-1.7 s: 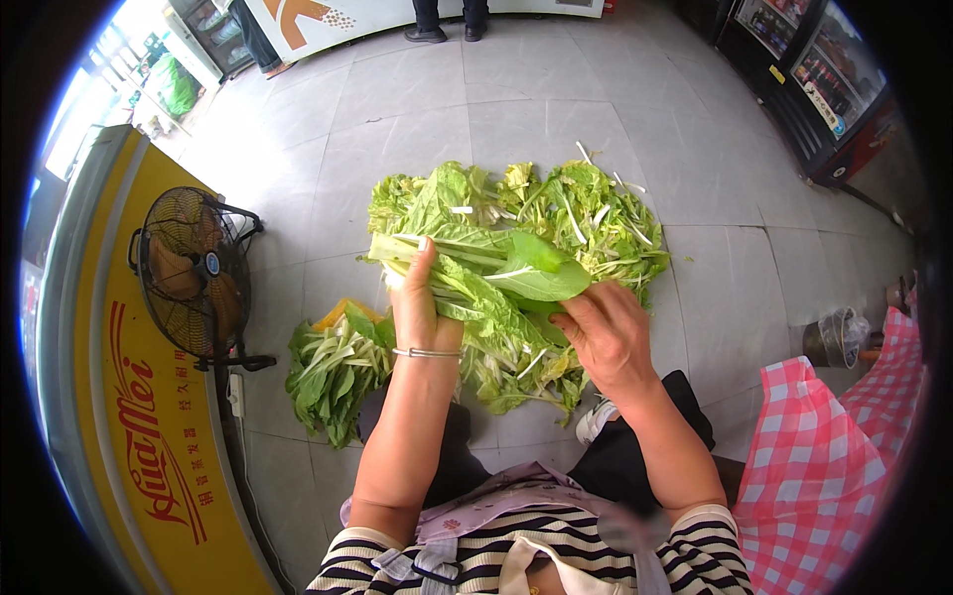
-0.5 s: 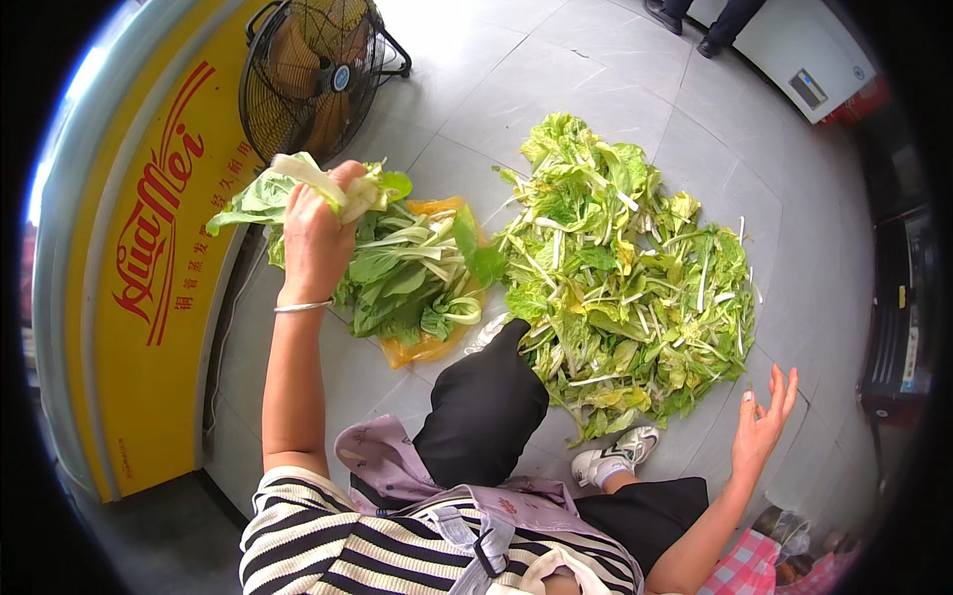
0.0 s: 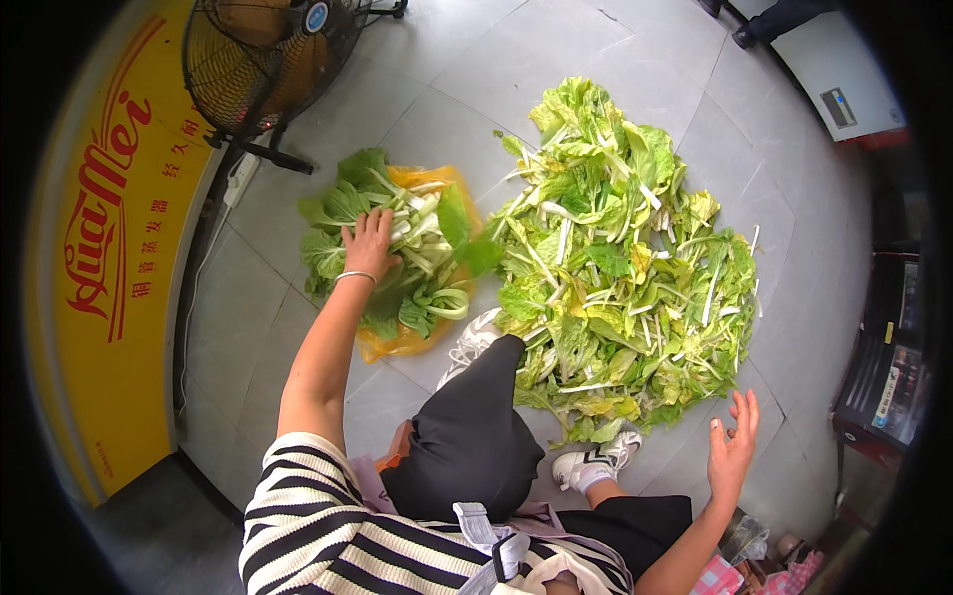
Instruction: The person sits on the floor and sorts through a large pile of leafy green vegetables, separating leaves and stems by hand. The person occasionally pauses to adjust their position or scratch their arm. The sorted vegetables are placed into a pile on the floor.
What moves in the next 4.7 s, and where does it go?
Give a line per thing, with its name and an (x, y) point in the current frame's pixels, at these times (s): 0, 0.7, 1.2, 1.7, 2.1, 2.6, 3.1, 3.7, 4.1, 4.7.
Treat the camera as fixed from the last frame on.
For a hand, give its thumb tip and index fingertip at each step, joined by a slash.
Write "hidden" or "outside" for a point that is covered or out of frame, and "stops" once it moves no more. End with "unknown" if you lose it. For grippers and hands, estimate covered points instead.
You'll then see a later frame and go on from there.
dark green leaf with long white stem: (608, 259) (608, 259) (608, 259) (638, 278) (557, 291) (538, 287) (543, 280) (531, 278) (538, 284) (554, 302)
left hand: (396, 262)/(388, 209) (544, 269)/(552, 260) (549, 332)/(551, 327) (557, 323)/(557, 321) (556, 288)/(559, 291) (541, 279)/(541, 283) (544, 279)/(544, 283) (535, 278)/(533, 282) (539, 280)/(539, 284) (555, 292)/(553, 294)
right hand: (719, 425)/(737, 393) (587, 331)/(596, 285) (686, 327)/(705, 309) (616, 291)/(611, 278) (537, 372)/(536, 355) (623, 378)/(618, 351) (600, 250)/(639, 219) (698, 284)/(697, 283) (714, 341)/(728, 341) (639, 338)/(651, 317)

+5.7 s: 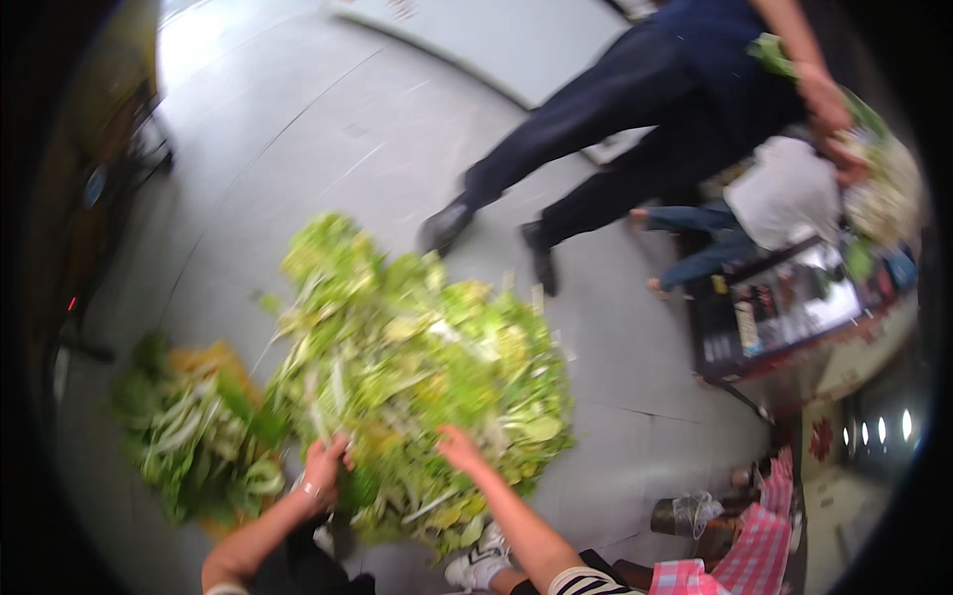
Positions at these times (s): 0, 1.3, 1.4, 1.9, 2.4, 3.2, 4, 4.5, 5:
dark green leaf with long white stem: (334, 451) (305, 452) (311, 454) (317, 458) (296, 450) (303, 458) (304, 437) (315, 442) (316, 449)
green leaf with short broad pale stem: hidden hidden hidden hidden hidden (429, 417) (347, 432) (322, 464) (321, 469)
left hand: (344, 438)/(341, 442) (317, 442)/(319, 444) (322, 443)/(324, 446) (328, 447)/(330, 449) (309, 442)/(312, 444) (313, 444)/(316, 448) (306, 422)/(321, 417) (327, 432)/(332, 439) (331, 442)/(333, 447)
right hand: (436, 446)/(435, 431) (475, 387)/(472, 385) (493, 411)/(503, 408) (451, 398)/(468, 375) (317, 343)/(317, 318) (484, 419)/(488, 398) (358, 448)/(361, 434) (388, 467)/(390, 450) (527, 400)/(541, 392)

